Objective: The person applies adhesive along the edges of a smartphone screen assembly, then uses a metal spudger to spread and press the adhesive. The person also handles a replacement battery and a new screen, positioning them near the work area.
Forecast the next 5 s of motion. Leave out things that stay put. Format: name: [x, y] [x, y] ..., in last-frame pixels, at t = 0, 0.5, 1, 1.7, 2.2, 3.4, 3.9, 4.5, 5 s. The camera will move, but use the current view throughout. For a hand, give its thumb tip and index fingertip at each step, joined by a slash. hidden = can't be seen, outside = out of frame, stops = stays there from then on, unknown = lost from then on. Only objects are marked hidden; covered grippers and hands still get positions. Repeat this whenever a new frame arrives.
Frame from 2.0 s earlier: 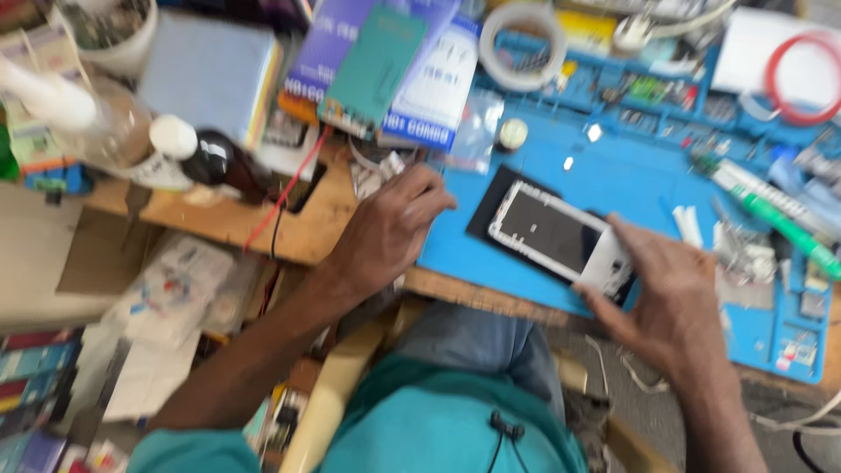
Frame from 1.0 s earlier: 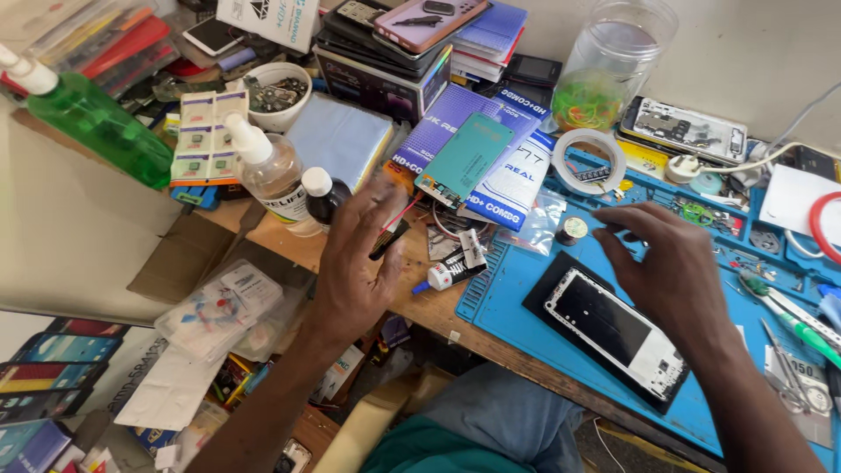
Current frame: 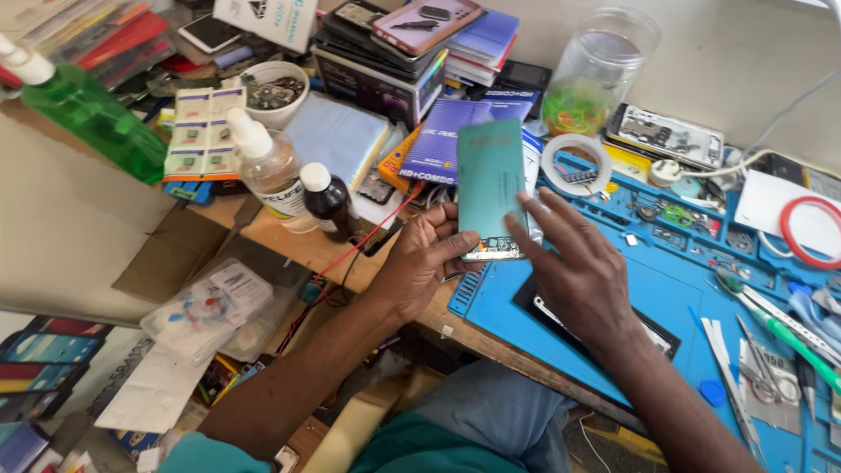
opened smartphone chassis: [578, 323] [578, 323] [578, 323] [606, 327] [648, 325] [592, 292] [583, 297] [582, 296] [577, 291]
replacement screen with teal back and black front: [491, 189] [515, 191] [760, 299] [742, 412] [727, 412] [692, 333] [642, 314] [632, 312] [624, 312]
left hand: [472, 230]/[476, 213] [502, 252]/[501, 230] [565, 322]/[585, 261] [526, 318]/[585, 234] [598, 344]/[636, 265] [547, 238]/[616, 252] [560, 246]/[617, 261] [561, 248]/[616, 265] [561, 250]/[620, 271]
right hand: [540, 256]/[522, 216] [541, 272]/[554, 232] [730, 338]/[724, 327] [756, 416]/[715, 381] [745, 417]/[708, 383] [689, 346]/[738, 308] [638, 321]/[672, 282] [630, 318]/[662, 280] [620, 318]/[651, 280]

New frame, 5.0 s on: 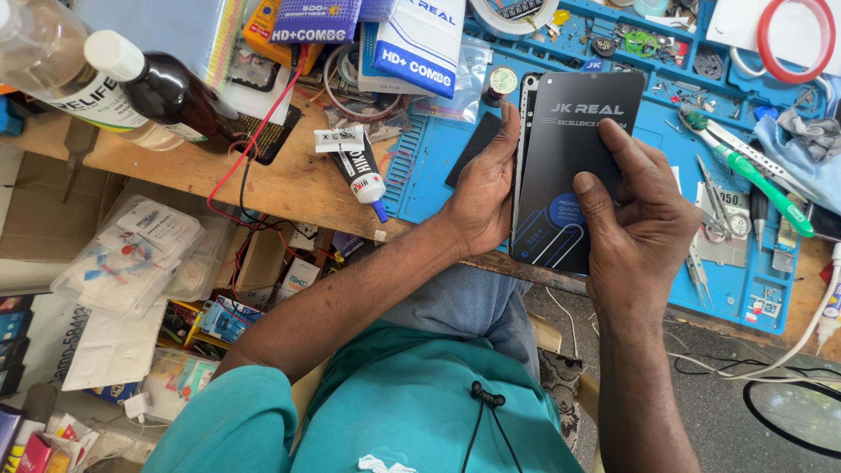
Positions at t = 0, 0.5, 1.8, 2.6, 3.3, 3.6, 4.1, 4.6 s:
opened smartphone chassis: [523, 158] [523, 143] hidden hidden hidden [586, 117] [520, 144] [512, 159]
replacement screen with teal back and black front: [576, 172] [569, 172] [555, 176] [558, 173] [541, 156] hidden hidden hidden
left hand: [502, 111]/[571, 125] [506, 111]/[573, 126] [505, 112]/[582, 124] [502, 113]/[586, 134] [485, 93]/[549, 95] [518, 117]/[528, 76] [452, 118]/[539, 102] [457, 138]/[531, 117]
right hand: [572, 180]/[607, 127] [566, 179]/[600, 127] [525, 270]/[566, 160] [532, 281]/[568, 182] [554, 246]/[565, 218] [597, 213]/[614, 198] [594, 220]/[611, 197] [578, 226]/[597, 193]

